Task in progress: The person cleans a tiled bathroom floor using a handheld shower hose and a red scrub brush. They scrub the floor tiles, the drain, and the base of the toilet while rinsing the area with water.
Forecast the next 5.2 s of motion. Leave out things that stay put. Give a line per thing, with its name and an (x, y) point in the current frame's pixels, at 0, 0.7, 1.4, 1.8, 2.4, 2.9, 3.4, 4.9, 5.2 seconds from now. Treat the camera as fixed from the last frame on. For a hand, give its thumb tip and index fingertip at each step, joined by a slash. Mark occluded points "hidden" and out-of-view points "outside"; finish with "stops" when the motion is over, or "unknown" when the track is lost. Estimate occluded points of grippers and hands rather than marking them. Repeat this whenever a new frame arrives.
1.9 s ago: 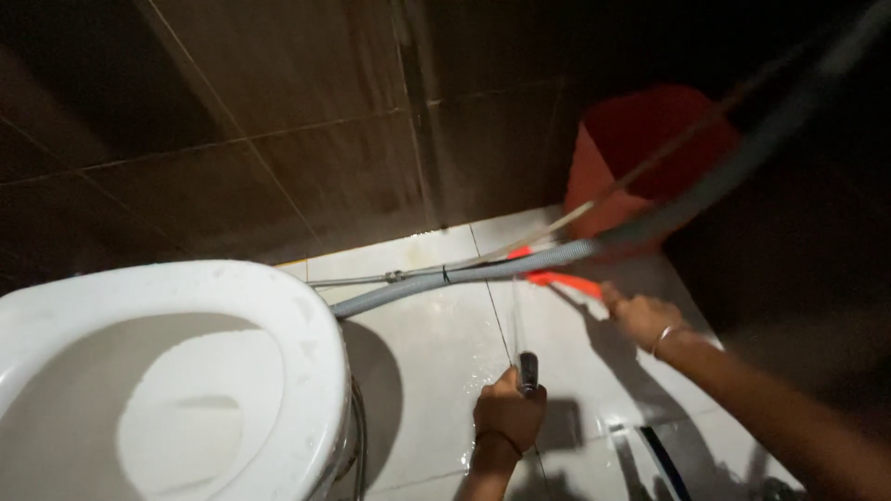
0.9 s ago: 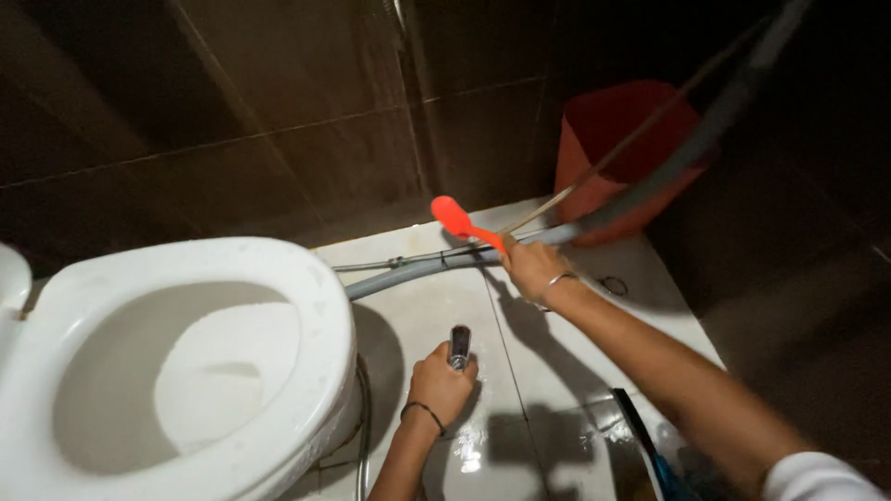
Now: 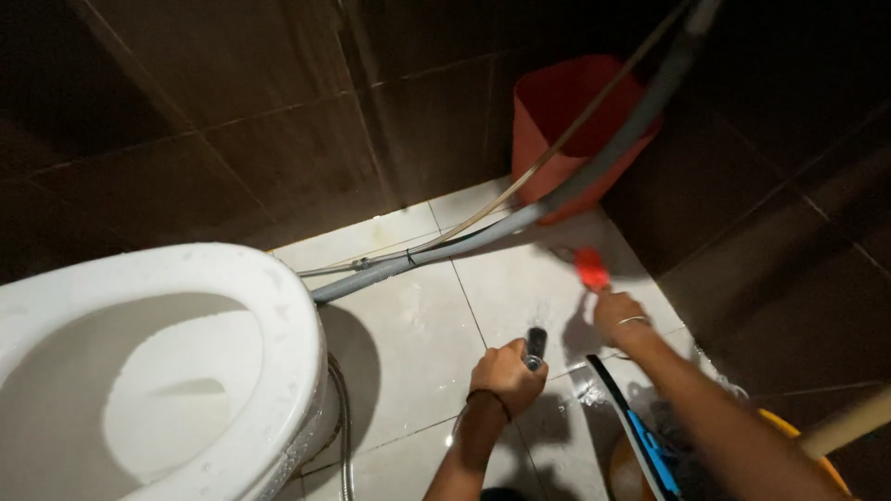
red scrub brush: (594, 276) (514, 266) (588, 292) (590, 290) (591, 289) (588, 287) (547, 252) (348, 253) (316, 261)
chrome spray head with metal hose: (535, 348) (521, 337) (541, 328) (547, 331) (555, 338) (578, 343) (518, 328) (387, 344) (379, 345)
small black loop band: (564, 255) (485, 217) stops
left hand: (538, 368)/(529, 373) (528, 350)/(516, 356) (554, 346)/(536, 349) (549, 350)/(539, 345) (559, 358)/(543, 350) (577, 363)/(565, 359) (523, 350)/(513, 343) (396, 364)/(397, 360) (388, 361)/(386, 361)
right hand: (604, 301)/(609, 299) (537, 296)/(537, 282) (613, 303)/(619, 307) (622, 297)/(625, 301) (625, 299)/(629, 300) (626, 299)/(628, 299) (576, 272)/(581, 275) (382, 287)/(376, 271) (358, 257)/(359, 248)

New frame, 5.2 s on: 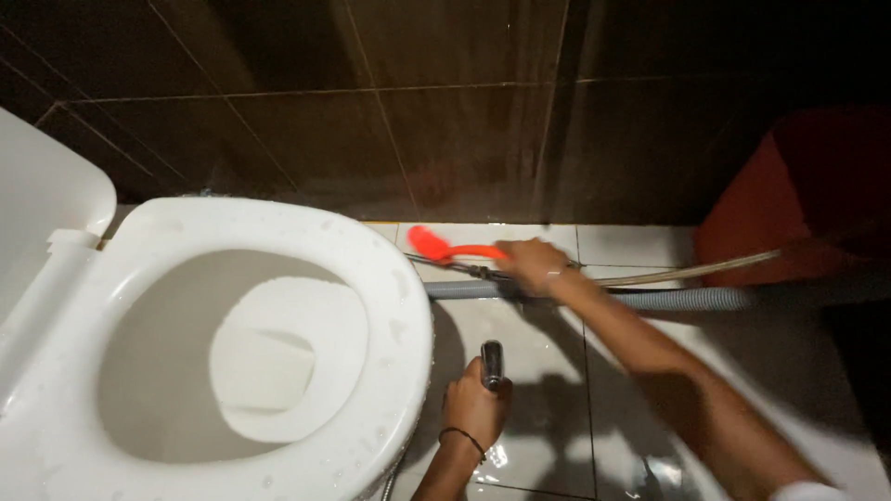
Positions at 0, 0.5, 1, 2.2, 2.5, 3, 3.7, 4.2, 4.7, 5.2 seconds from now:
red scrub brush: (454, 250) (489, 256) (489, 248) (583, 375) (515, 309) (528, 312) (547, 316) (537, 353) (526, 389) hidden
chrome spray head with metal hose: (491, 365) (472, 342) (520, 381) (446, 479) (446, 484) (436, 428) (484, 426) (424, 447) (437, 441) (416, 499)
left hand: (497, 386)/(493, 384) (485, 355)/(478, 351) (523, 406)/(525, 405) outside outside (454, 441)/(456, 470) (494, 445)/(486, 445) (426, 458)/(430, 459) (450, 458)/(442, 471) outside
right hand: (497, 261)/(498, 251) (524, 293)/(523, 282) (548, 275)/(542, 254) (606, 424)/(611, 422) (551, 345)/(556, 343) (435, 402)/(442, 412) (552, 370)/(560, 356) (465, 380)/(464, 377) (547, 463)/(558, 433) (463, 389)/(467, 380)

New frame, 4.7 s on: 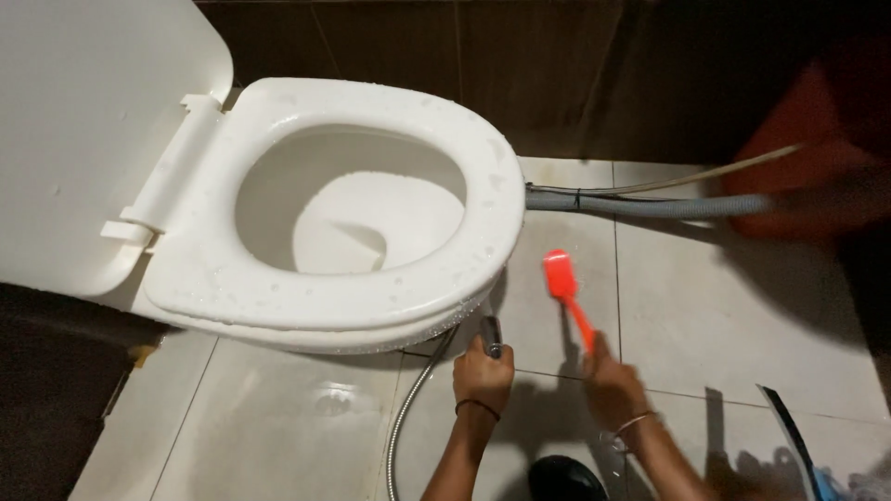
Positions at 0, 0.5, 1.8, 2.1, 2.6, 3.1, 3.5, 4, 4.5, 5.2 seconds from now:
red scrub brush: (571, 301) hidden (429, 392) (316, 388) (347, 374) (207, 415) (225, 364) (194, 407) outside outside
chrome spray head with metal hose: (491, 337) (472, 382) (284, 462) (250, 483) (232, 484) outside outside outside outside outside
left hand: (503, 350)/(495, 362) (484, 394)/(479, 399) (308, 465)/(312, 481) (278, 485)/(287, 495) (260, 490)/(272, 496) outside outside outside outside outside
right hand: (588, 360)/(598, 339) (513, 298)/(515, 294) (484, 394)/(490, 388) (347, 408)/(401, 399) (398, 387)/(405, 368) (278, 410)/(284, 390) (283, 388)/(280, 365) (257, 395)/(284, 375) outside outside

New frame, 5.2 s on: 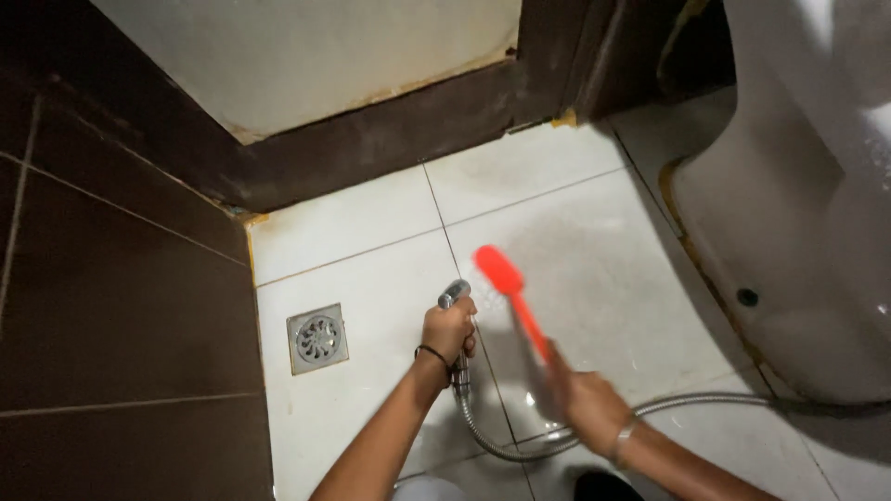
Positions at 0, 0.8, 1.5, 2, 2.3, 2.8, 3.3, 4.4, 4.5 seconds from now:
red scrub brush: (517, 299) (463, 254) (494, 173) (433, 241) (511, 231) (461, 261) (499, 365) (588, 348) (641, 378)
chrome spray head with metal hose: (454, 295) (426, 317) (420, 299) (408, 305) (403, 310) (398, 321) (468, 334) (561, 347) (614, 375)
left hand: (471, 303)/(473, 314) (448, 328)/(441, 341) (437, 311)/(440, 321) (424, 312)/(425, 300) (418, 311)/(426, 325) (417, 331)/(417, 339) (481, 348)/(474, 357) (561, 372)/(560, 362) (604, 391)/(596, 389)
right hand: (540, 376)/(547, 338) (501, 285)/(509, 333) (512, 219)/(515, 212) (497, 258)/(493, 247) (544, 279)/(548, 272) (538, 308)/(532, 283) (549, 452)/(540, 406) (624, 438)/(616, 403) (672, 483)/(671, 441)

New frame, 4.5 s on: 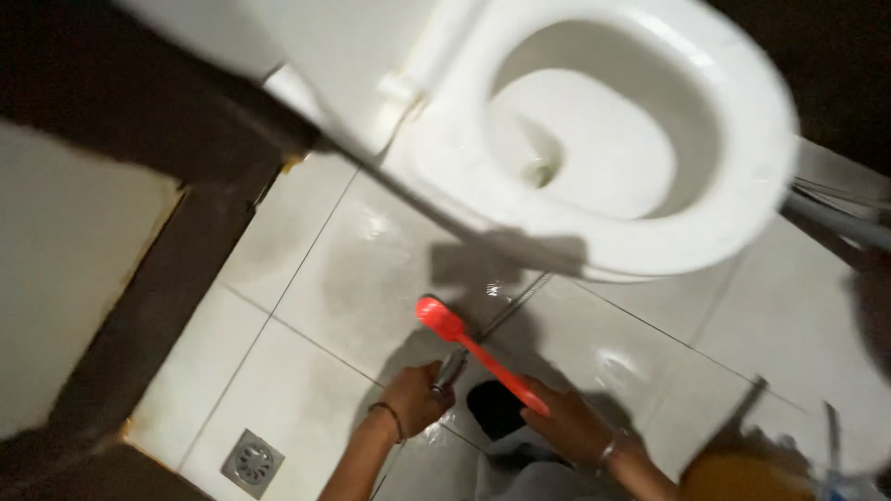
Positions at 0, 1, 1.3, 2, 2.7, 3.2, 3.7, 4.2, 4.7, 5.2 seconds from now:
red scrub brush: (473, 349) (715, 495) outside outside outside outside outside outside outside outside
chrome spray head with metal hose: (447, 372) outside outside (810, 500) outside outside outside outside outside outside
left hand: (443, 395)/(443, 391) outside/(674, 494) outside outside/(777, 495) outside outside outside outside outside outside
right hand: (529, 417)/(518, 380) outside outside outside outside outside outside outside outside outside

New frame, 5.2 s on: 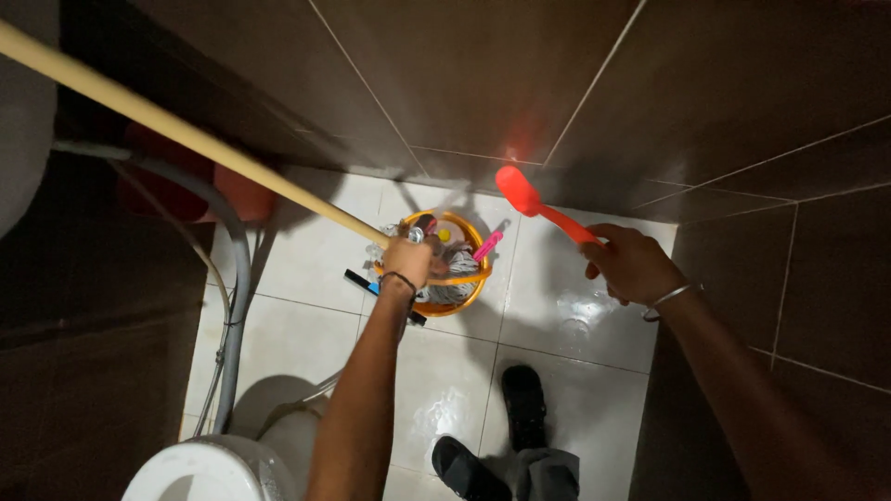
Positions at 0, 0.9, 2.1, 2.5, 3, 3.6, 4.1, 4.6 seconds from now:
red scrub brush: (544, 210) (574, 291) (543, 363) (549, 369) (538, 363) (523, 301) (531, 333) (524, 380)
chrome spray head with metal hose: (419, 231) (487, 308) (504, 375) (512, 374) (510, 385) (479, 381) (482, 371) (492, 365)
left hand: (444, 248)/(435, 259) (499, 324)/(492, 321) (505, 397)/(502, 392) (520, 393)/(508, 392) (517, 407)/(505, 412) (488, 394)/(487, 387) (491, 380)/(487, 388) (501, 376)/(502, 376)
right hand: (590, 251)/(591, 240) (592, 326)/(598, 323) (552, 416)/(556, 407) (564, 421)/(564, 410) (550, 415)/(558, 400) (555, 336)/(561, 330) (557, 382)/(563, 379) (553, 434)/(550, 403)

